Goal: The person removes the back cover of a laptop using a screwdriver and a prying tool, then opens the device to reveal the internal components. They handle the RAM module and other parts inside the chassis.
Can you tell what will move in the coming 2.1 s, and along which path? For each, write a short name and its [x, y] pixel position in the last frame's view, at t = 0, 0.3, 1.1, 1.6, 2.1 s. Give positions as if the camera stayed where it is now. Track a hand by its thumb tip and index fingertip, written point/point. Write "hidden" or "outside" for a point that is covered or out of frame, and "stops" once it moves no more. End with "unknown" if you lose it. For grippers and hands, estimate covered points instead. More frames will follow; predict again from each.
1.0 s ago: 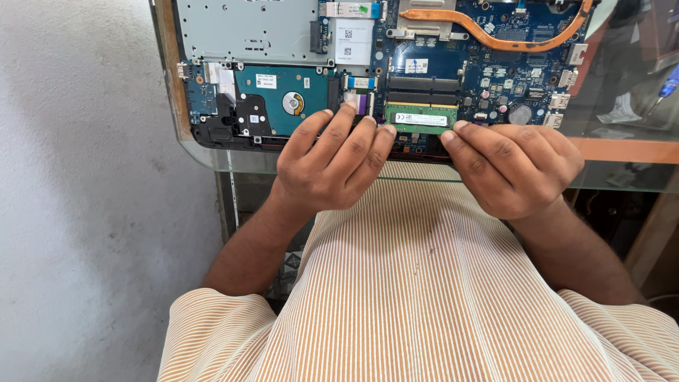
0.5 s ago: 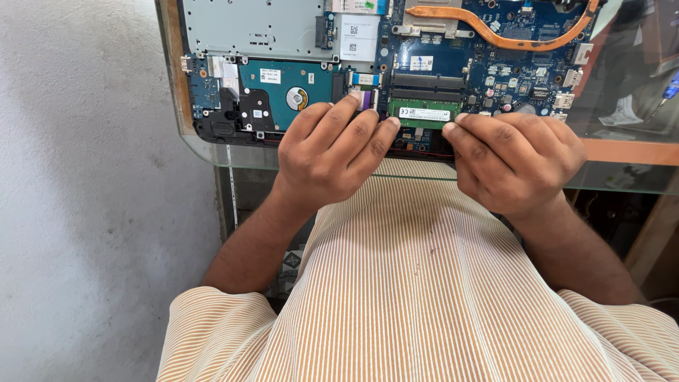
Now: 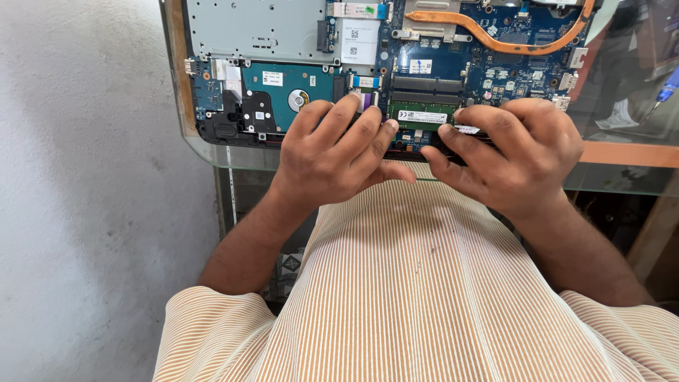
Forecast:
green RAM module: [422, 116] [422, 117] [419, 131] stops
left hand: [418, 177]/[384, 124] [416, 188]/[387, 124] [255, 91]/[211, 63] [295, 120]/[193, 47] [251, 125]/[176, 31]
right hand: [428, 142]/[452, 131] [426, 149]/[449, 130] [580, 89]/[632, 62] outside outside

